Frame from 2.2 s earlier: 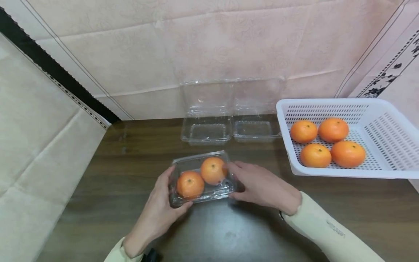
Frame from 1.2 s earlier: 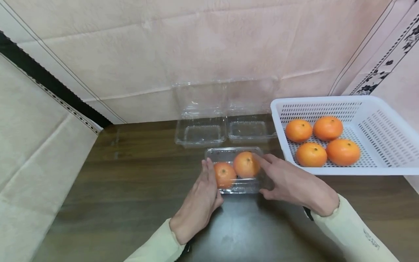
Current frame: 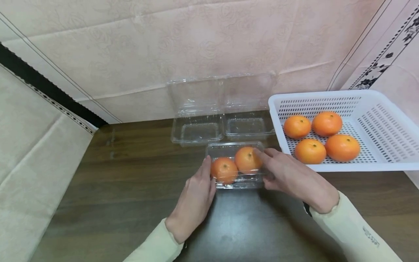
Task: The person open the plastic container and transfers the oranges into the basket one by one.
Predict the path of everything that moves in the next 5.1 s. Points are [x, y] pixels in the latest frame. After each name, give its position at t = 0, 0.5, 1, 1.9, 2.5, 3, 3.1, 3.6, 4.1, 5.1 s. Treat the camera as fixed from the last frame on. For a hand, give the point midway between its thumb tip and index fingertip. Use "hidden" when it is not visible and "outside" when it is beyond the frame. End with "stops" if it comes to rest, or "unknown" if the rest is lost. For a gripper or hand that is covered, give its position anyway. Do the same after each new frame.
clear plastic clamshell container: [236, 166] [239, 161] [239, 153] stops
left hand: [211, 169] [209, 175] [211, 178] [211, 180] stops
right hand: [259, 166] [262, 139] [260, 137] [249, 157] [244, 168] [244, 169] [245, 167] [245, 169] [246, 167] [252, 160]

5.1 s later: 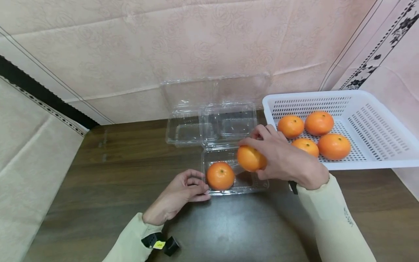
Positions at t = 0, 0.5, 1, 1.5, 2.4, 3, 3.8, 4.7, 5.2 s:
orange: [251, 157] [260, 153] [262, 152] [266, 151] [271, 146] [276, 144] [283, 140] [289, 138] [294, 136]
right hand: [247, 160] [254, 156] [258, 154] [262, 152] [267, 149] [271, 145] [277, 143] [283, 141] [286, 138]

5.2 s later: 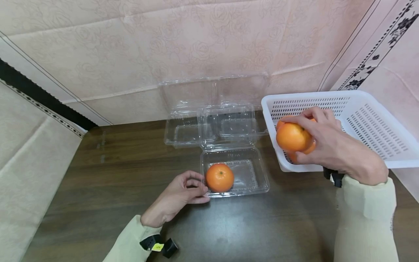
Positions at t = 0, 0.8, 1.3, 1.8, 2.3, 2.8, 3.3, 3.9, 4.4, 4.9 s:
orange: [293, 136] [298, 136] [302, 135] [308, 135] [312, 134] [319, 133] [323, 133] [328, 133] [333, 134] [335, 134]
right hand: [285, 139] [292, 136] [297, 136] [302, 137] [305, 136] [311, 135] [315, 134] [322, 133] [326, 134] [328, 134]

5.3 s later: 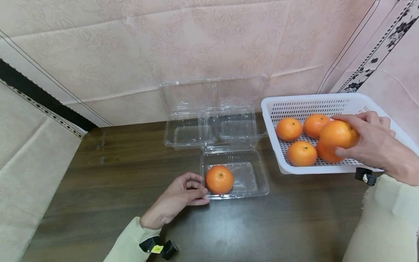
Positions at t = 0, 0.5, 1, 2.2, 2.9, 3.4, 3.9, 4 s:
orange: [338, 135] [342, 136] [346, 136] [358, 138] [365, 138] [367, 139] [369, 143] [368, 143]
right hand: [332, 137] [335, 136] [339, 136] [355, 137] [364, 137] [366, 138] [367, 143] [367, 143]

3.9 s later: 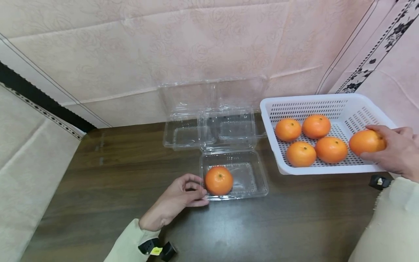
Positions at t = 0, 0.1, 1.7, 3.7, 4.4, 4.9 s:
orange: [367, 143] [367, 144] [357, 147] [344, 132] stops
right hand: [366, 143] [365, 144] [355, 147] [347, 138] [349, 140] [358, 139]

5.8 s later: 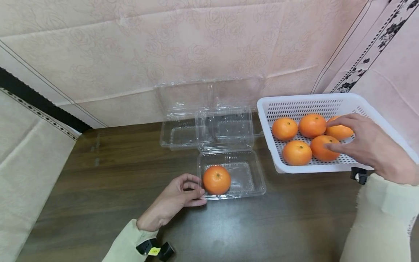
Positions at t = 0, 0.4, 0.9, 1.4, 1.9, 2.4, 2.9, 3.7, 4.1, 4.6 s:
right hand: [324, 137] [312, 138] [305, 138] [297, 140] [293, 141] [283, 144] [275, 147] [258, 153] [253, 157] [244, 162]

